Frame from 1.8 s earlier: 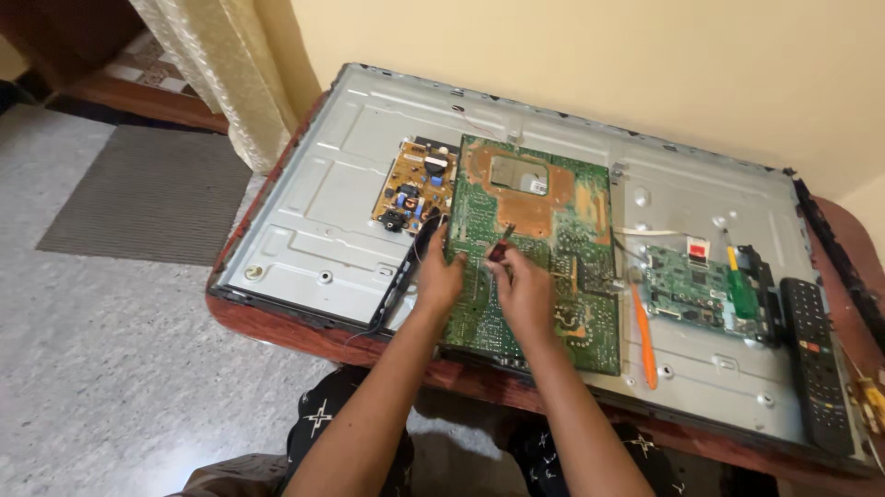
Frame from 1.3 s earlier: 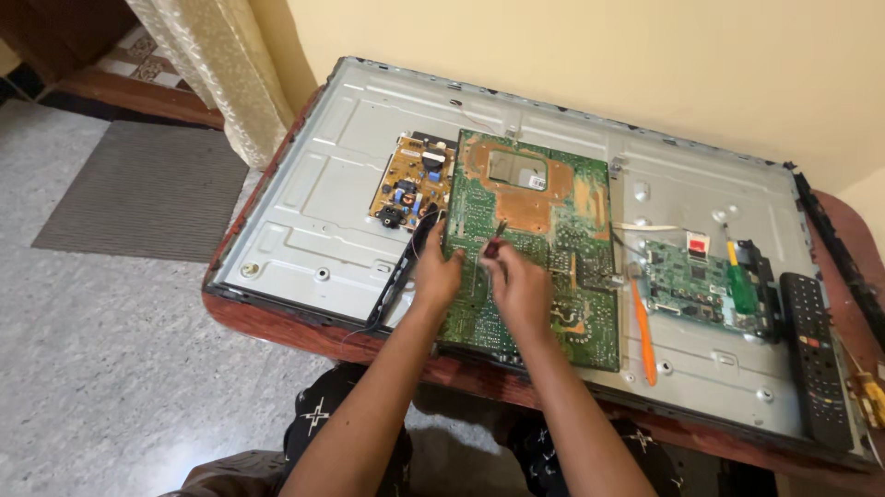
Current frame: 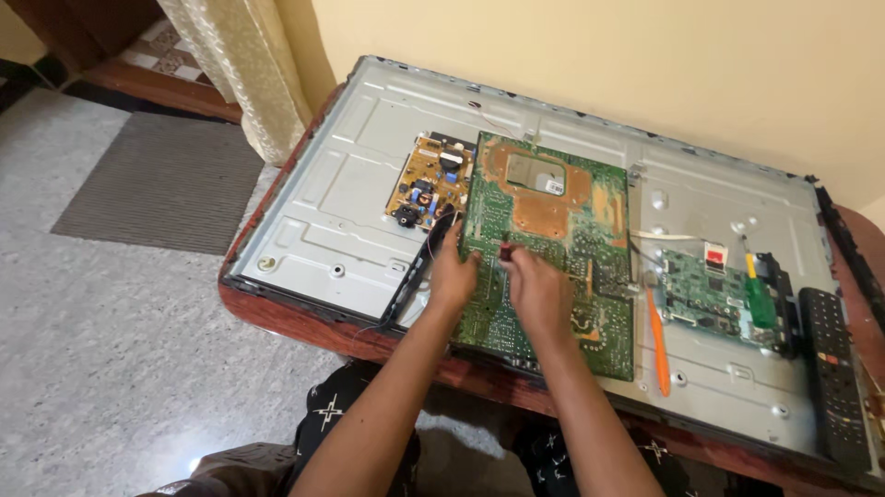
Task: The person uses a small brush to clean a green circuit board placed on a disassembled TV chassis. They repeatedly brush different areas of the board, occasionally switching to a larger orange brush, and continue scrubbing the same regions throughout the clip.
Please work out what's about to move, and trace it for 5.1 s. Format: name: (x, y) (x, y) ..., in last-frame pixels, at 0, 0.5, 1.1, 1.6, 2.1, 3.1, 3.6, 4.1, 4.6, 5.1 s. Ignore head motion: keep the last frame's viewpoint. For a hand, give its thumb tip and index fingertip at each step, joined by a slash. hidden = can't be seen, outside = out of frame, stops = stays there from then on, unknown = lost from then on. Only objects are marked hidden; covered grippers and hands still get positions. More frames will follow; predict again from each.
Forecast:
small red and black brush tool: (506, 253) (502, 254) (508, 252) (509, 265) (509, 254) (502, 267) (504, 259) (508, 248) (505, 260) (547, 251)
left hand: (476, 256)/(458, 222) (477, 257)/(459, 222) (476, 256)/(460, 222) (477, 257)/(461, 224) (480, 258)/(462, 223) (478, 252)/(459, 216) (477, 250)/(459, 216) (477, 252)/(459, 218) (478, 251)/(459, 216) (538, 269)/(537, 250)
right hand: (505, 260)/(509, 251) (499, 264)/(507, 259) (501, 261)/(507, 253) (499, 270)/(505, 268) (502, 261)/(502, 256) (493, 272)/(497, 268) (493, 269)/(499, 264) (497, 260)/(501, 255) (497, 269)/(500, 265) (535, 286)/(535, 273)

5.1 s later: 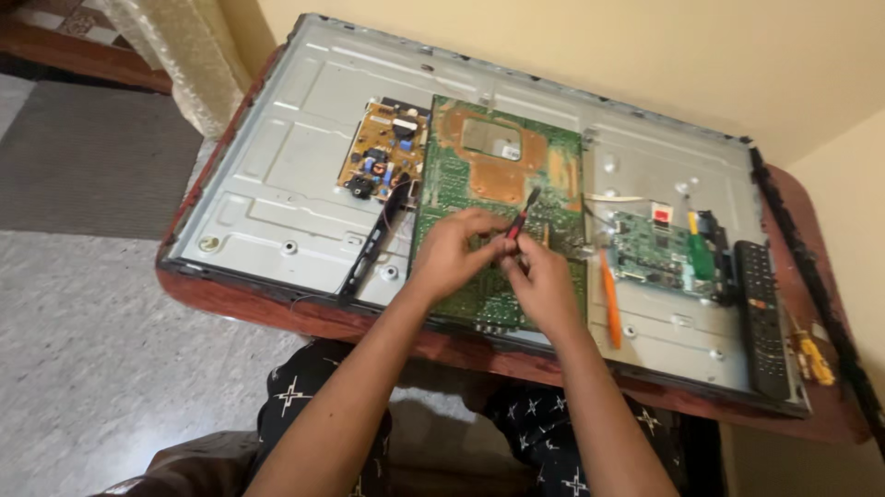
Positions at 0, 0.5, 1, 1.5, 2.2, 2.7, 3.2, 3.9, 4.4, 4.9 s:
small red and black brush tool: (517, 225) (455, 172) (433, 167) (424, 167) (436, 174) (445, 178) (445, 175) (496, 225) (513, 218) (495, 243)
orange toothbrush: (610, 297) (617, 301) (582, 237) (536, 241) (535, 239) (533, 239) (652, 261) (612, 293) stops
left hand: (510, 244)/(508, 225) (463, 186)/(455, 173) (444, 180)/(436, 170) (438, 185)/(430, 177) (447, 189)/(437, 179) (454, 192)/(444, 178) (456, 191)/(447, 181) (495, 231)/(496, 218) (497, 234)/(501, 217) (468, 219)/(464, 203)
right hand: (507, 262)/(506, 248) (615, 319)/(634, 294) (603, 271)/(594, 244) (569, 265)/(553, 246) (571, 265)/(551, 253) (562, 261)/(543, 250) (655, 274)/(657, 258) (491, 255)/(497, 236) (487, 240)/(487, 225) (480, 261)/(488, 250)

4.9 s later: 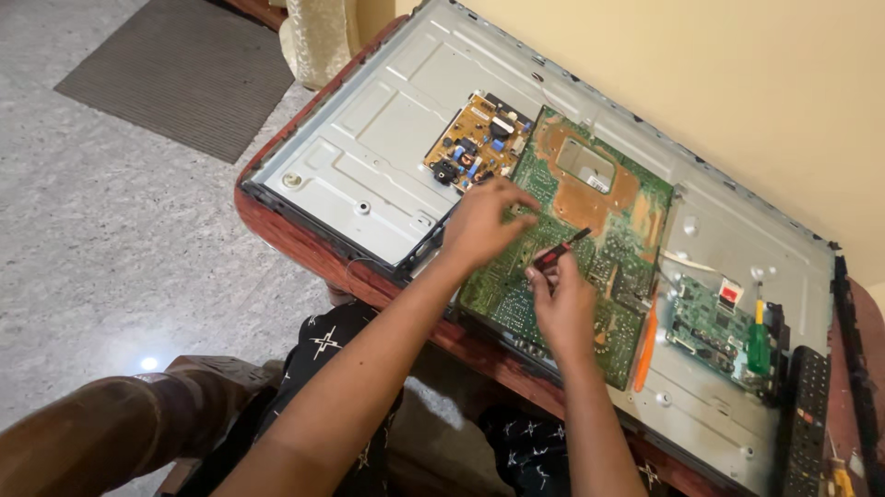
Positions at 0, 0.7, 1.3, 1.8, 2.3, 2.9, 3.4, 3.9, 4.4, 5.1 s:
left hand: (533, 224)/(533, 207) (507, 243)/(496, 196) stops

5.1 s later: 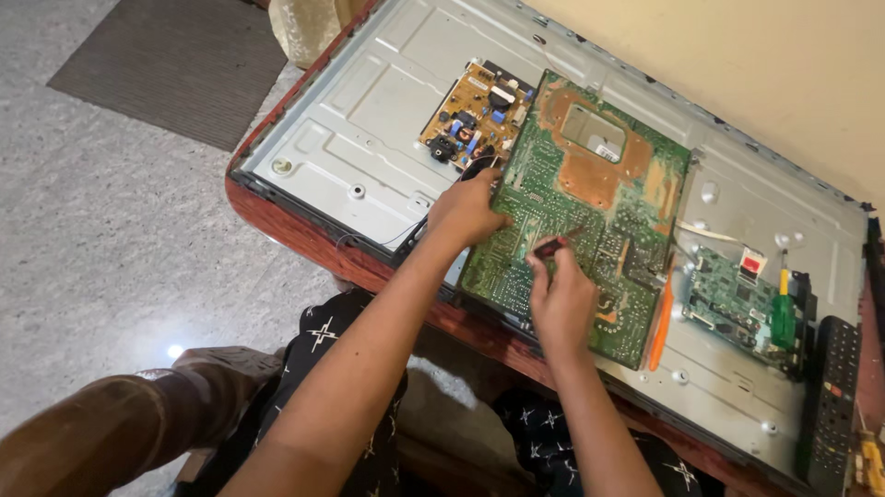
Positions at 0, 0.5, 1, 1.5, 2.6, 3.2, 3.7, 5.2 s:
small red and black brush tool: (550, 247) (552, 235) (553, 237) (547, 246) (544, 209) (513, 142) (507, 135) (511, 144)
orange toothbrush: (662, 322) (662, 322) (662, 322) (662, 322) (662, 322) (698, 297) (566, 258) (545, 319)
left hand: (509, 226)/(496, 174) (508, 228)/(495, 175) (508, 228)/(495, 174) (507, 228)/(493, 174) (563, 229)/(566, 218) (519, 160)/(513, 147) (513, 156)/(504, 148) (517, 164)/(509, 150)
right hand: (534, 253)/(540, 247) (535, 248)/(546, 244) (537, 249)/(547, 241) (532, 252)/(540, 246) (579, 264)/(586, 251) (692, 319)/(702, 303) (600, 279)/(582, 266) (583, 322)/(566, 310)

